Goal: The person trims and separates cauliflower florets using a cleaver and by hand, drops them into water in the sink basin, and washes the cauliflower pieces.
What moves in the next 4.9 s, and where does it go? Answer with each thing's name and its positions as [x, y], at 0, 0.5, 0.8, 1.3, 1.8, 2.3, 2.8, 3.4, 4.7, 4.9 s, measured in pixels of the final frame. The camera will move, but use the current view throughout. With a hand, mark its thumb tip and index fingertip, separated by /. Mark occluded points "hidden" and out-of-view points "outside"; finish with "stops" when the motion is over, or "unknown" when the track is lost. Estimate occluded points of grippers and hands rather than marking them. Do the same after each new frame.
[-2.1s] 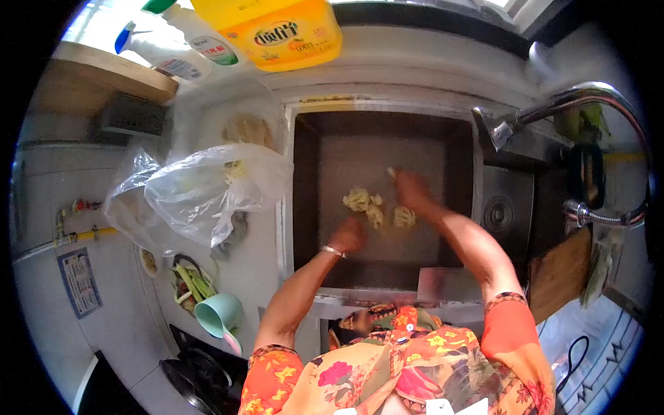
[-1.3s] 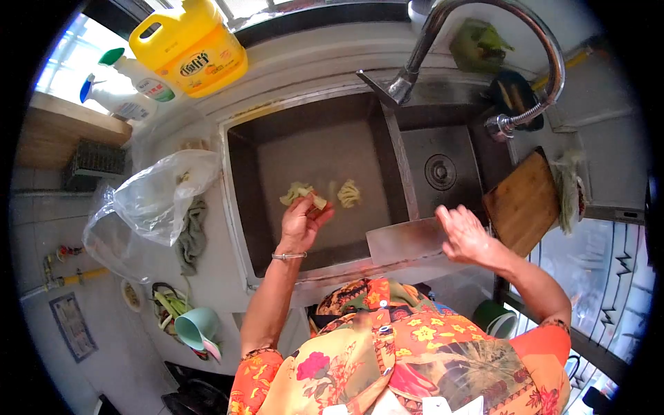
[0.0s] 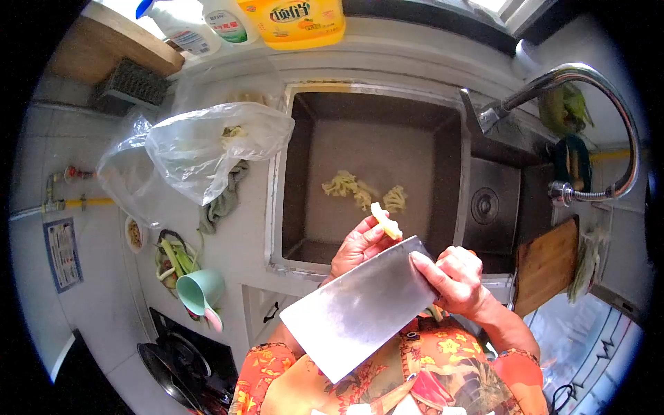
steel cleaver with wooden handle: [363, 306] [365, 305] [364, 303] [369, 297] [385, 298] [386, 287] [386, 277] [378, 261] [373, 231] [388, 223]
pale cauliflower stem strip: [386, 221] [390, 221] [388, 221] [391, 221] [396, 226] [403, 235] [403, 231] [393, 218] [385, 153] [385, 153]
left hand: [375, 226]/[385, 212] [387, 233]/[393, 213] [386, 232]/[389, 223] [385, 234]/[387, 228] [388, 244]/[390, 234] [383, 257]/[393, 239] [384, 253]/[391, 230] [374, 229]/[383, 216] [368, 230]/[376, 215] [364, 195]/[364, 186]
right hand: [425, 278]/[417, 256] [424, 278]/[419, 257] [425, 276]/[419, 255] [426, 261]/[419, 243] [426, 254]/[421, 238] [425, 250]/[423, 230] [423, 244]/[421, 223] [417, 236]/[412, 212] [425, 222]/[411, 198] [428, 230]/[417, 205]

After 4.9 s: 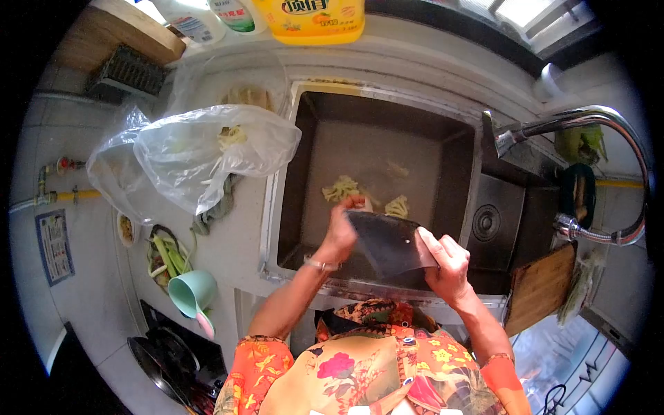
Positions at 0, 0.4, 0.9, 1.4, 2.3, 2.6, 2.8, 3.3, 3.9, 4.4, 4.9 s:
steel cleaver with wooden handle: [390, 243] [452, 217] [479, 204] [472, 203] [389, 309] [393, 310] [393, 311] [394, 308] stops
pale cauliflower stem strip: [395, 168] [399, 175] [404, 184] [408, 193] [413, 222] [418, 224] [417, 225] [410, 227] [402, 227] [404, 219] [406, 221]
left hand: [368, 211]/[368, 200] [385, 179]/[391, 164] [384, 177]/[387, 165] [402, 196]/[409, 194] [404, 233]/[409, 218] [407, 235]/[411, 225] [407, 236]/[411, 227] [407, 239]/[409, 220] [400, 234]/[405, 224] [405, 231]/[412, 212] [405, 235]/[412, 213]
right hand: [431, 255]/[424, 230] [450, 248]/[450, 253] [457, 243]/[455, 240] [456, 242]/[454, 236] [434, 283]/[438, 265] [435, 284]/[440, 265] [434, 286]/[440, 266] [436, 280]/[440, 262] [434, 279]/[439, 260] stops

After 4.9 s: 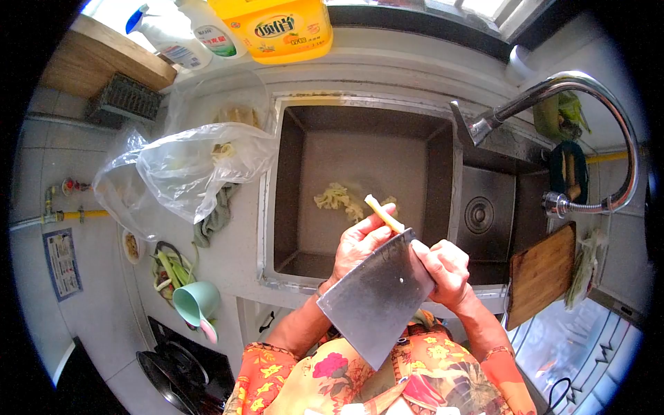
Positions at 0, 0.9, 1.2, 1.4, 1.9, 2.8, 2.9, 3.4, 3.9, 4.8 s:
steel cleaver with wooden handle: [379, 296] [382, 292] [383, 296] [384, 298] [385, 297] [387, 284] [386, 277] [412, 165] [429, 179] [426, 180]
pale cauliflower stem strip: [385, 214] [382, 212] [384, 213] [385, 215] [390, 223] [401, 240] [401, 238] [391, 174] [391, 174] hidden
branched cauliflower floret cluster: [390, 205] [390, 205] [390, 205] [390, 205] [390, 205] [390, 205] [390, 205] [390, 205] [391, 212] [406, 246]
left hand: [385, 227]/[392, 206] [385, 225]/[396, 219] [385, 228]/[393, 223] [383, 231]/[393, 226] [388, 240]/[398, 238] [388, 253]/[395, 260] [387, 256]/[394, 260] [358, 195]/[353, 189] [385, 220]/[395, 207] [389, 261]/[392, 245]
right hand: [417, 264]/[417, 244] [418, 261]/[418, 240] [418, 263]/[417, 242] [418, 265]/[415, 243] [418, 257]/[416, 241] [418, 240]/[414, 226] [417, 237]/[413, 220] [426, 207]/[422, 192] [431, 219]/[432, 216] [399, 261]/[408, 230]

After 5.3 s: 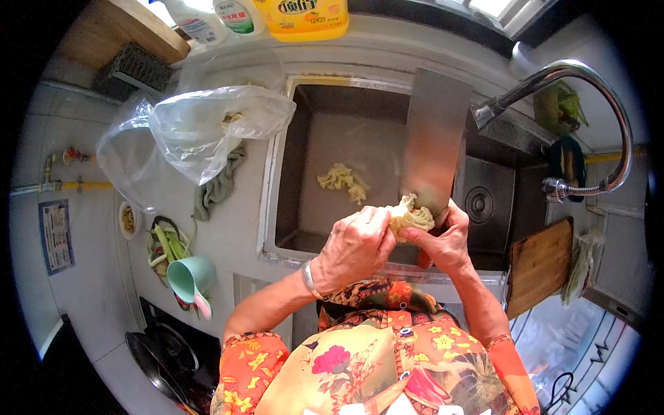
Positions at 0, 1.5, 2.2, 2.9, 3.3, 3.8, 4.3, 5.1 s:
steel cleaver with wooden handle: [435, 145] [448, 139] [430, 142] [460, 136] [444, 139] [445, 136] [453, 132] [402, 176]
branched cauliflower floret cluster: [411, 216] [420, 205] [414, 205] [419, 195] [410, 203] [406, 186] [379, 189] [378, 174]
left hand: [388, 230]/[385, 223] [395, 219]/[393, 209] [405, 215]/[388, 217] [384, 210]/[378, 187] [403, 216]/[403, 203] [392, 191]/[392, 187] [382, 209]/[378, 192] [378, 201]/[376, 187]
right hand: [404, 232]/[415, 199] [418, 224]/[429, 192] [411, 228]/[422, 196] [422, 206]/[442, 177] [418, 206]/[432, 179] [419, 190]/[436, 172] [439, 196]/[443, 186] [430, 237]/[429, 223]

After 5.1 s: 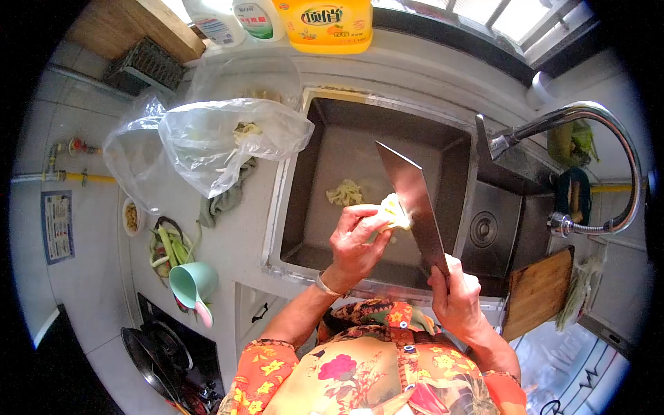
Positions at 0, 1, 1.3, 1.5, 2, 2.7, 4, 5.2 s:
steel cleaver with wooden handle: [415, 207] [424, 190] [442, 181] [412, 192] [412, 200] [408, 209] [496, 151] [457, 148]
branched cauliflower floret cluster: [394, 213] [394, 219] [385, 217] [391, 219] [400, 222] [402, 229] [418, 239] [410, 217]
left hand: [388, 229]/[389, 217] [399, 231]/[395, 215] [386, 223]/[384, 209] [389, 227]/[384, 214] [389, 231]/[393, 225] [387, 236]/[399, 229] [409, 251]/[413, 234] [353, 214]/[356, 209]
right hand: [436, 270]/[436, 256] [439, 255]/[442, 253] [448, 254]/[450, 243] [444, 261]/[444, 247] [447, 268]/[446, 254] [441, 273]/[440, 264] [425, 246]/[433, 227] [426, 212]/[439, 199]

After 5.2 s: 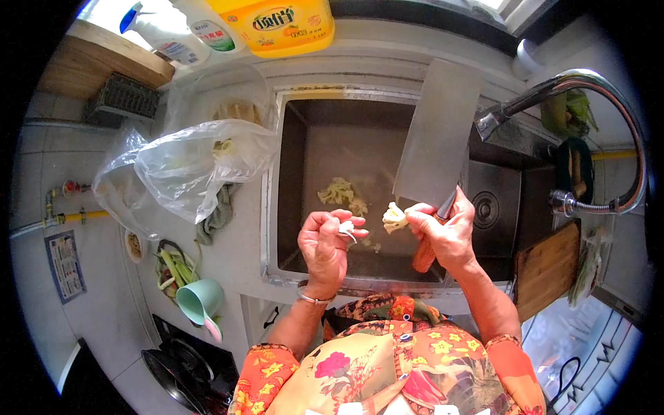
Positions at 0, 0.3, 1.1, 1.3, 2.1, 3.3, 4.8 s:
steel cleaver with wooden handle: [438, 137] [406, 141] [390, 174] [353, 224] [360, 275] [386, 166] [418, 144]
branched cauliflower floret cluster: [394, 218] [386, 239] [378, 214] [379, 212] [386, 213] [366, 205] [397, 229]
left hand: [335, 221]/[338, 216] [380, 230]/[388, 219] [370, 217]/[372, 212] [368, 223]/[372, 212] [374, 221]/[381, 220] [362, 209]/[363, 200] [388, 233]/[392, 228]
right hand: [411, 211]/[425, 195] [401, 218]/[408, 193] [404, 233]/[407, 230] [402, 241]/[402, 230] [409, 247]/[403, 236] [421, 207]/[414, 196] [417, 220]/[419, 212]

